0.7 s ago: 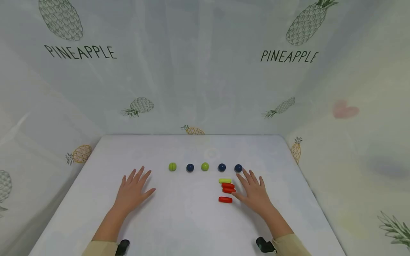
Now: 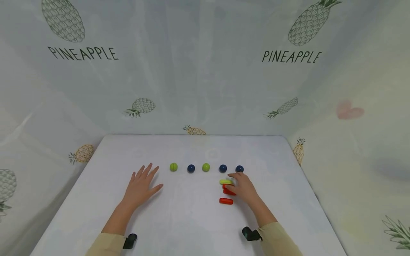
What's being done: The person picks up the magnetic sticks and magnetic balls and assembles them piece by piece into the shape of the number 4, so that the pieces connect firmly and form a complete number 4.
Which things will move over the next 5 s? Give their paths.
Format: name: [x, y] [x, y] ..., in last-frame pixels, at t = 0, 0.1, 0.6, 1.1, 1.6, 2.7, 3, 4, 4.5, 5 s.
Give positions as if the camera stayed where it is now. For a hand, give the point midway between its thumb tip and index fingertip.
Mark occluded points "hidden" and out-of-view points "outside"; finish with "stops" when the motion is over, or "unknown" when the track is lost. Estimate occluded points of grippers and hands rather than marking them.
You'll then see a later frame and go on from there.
lime green magnetic stick: [226, 182] [226, 182] [225, 181] [224, 182] [221, 182] [194, 180] [188, 179] [175, 179] stops
left hand: [158, 179] [159, 178] [166, 178] [174, 181] [177, 181] [172, 173] [170, 171] [171, 166] stops
right hand: [228, 184] [227, 184] [223, 185] [221, 185] [219, 186] [192, 184] [185, 181] [174, 177] stops

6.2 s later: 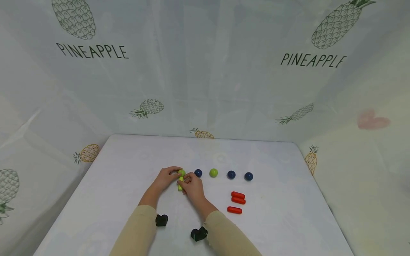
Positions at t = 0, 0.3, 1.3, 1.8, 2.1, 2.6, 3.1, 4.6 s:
green magnetic ball: [213, 173] [213, 173] [213, 173] [213, 173] [213, 173] [214, 173] [213, 172] [205, 180]
right hand: [180, 183] [180, 183] [193, 182] [206, 177] [211, 175] [212, 175] [213, 174] [205, 182]

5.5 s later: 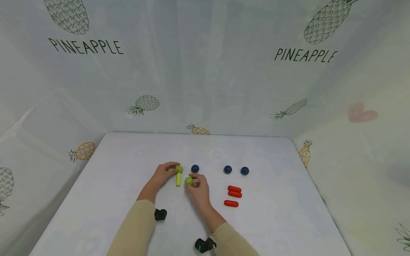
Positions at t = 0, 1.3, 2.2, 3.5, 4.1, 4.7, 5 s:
green magnetic ball: [189, 181] [183, 185] [179, 189] stops
left hand: [178, 169] [178, 168] [178, 168] [174, 167] [177, 179] [178, 187] [178, 188]
right hand: [188, 182] [182, 188] [178, 191] [179, 191] [190, 193] [205, 192] [212, 193]

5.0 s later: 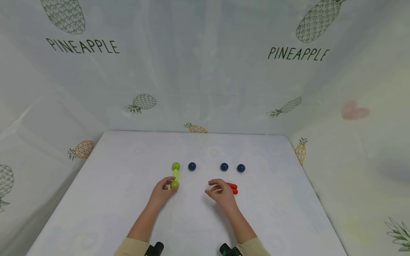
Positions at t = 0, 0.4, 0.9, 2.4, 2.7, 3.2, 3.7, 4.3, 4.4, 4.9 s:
red magnetic stick: [227, 200] [227, 200] [227, 200] [226, 200] [224, 199] [216, 196] [205, 192] [197, 189] [196, 189] [192, 189]
left hand: [175, 186] [176, 187] [177, 187] [177, 187] [177, 186] [177, 188] [177, 190] [177, 193] stops
right hand: [208, 190] [216, 192] [221, 197] [224, 203] [222, 202] [213, 198] [202, 195] [194, 191] [193, 191] [188, 193]

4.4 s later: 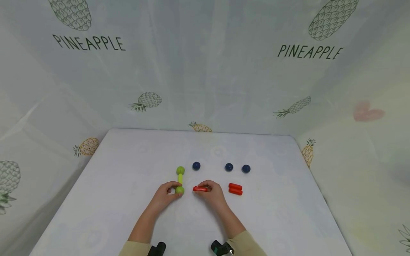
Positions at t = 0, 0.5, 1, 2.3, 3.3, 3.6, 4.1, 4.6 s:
red magnetic stick: [201, 189] [196, 189] [193, 190] [192, 193] stops
right hand: [197, 192] [193, 193] [189, 194] [196, 185] [200, 168] [198, 167] stops

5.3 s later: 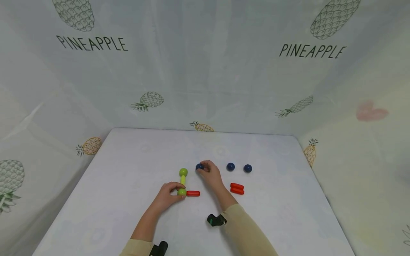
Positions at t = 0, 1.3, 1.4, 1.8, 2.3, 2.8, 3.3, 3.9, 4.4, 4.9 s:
dark blue magnetic ball: [200, 167] [207, 180] [207, 181] [207, 184] [206, 188] [206, 190] stops
right hand: [199, 168] [205, 181] [205, 182] [206, 186] [206, 191] [205, 194] [204, 195] [203, 195] [209, 188] [219, 185]

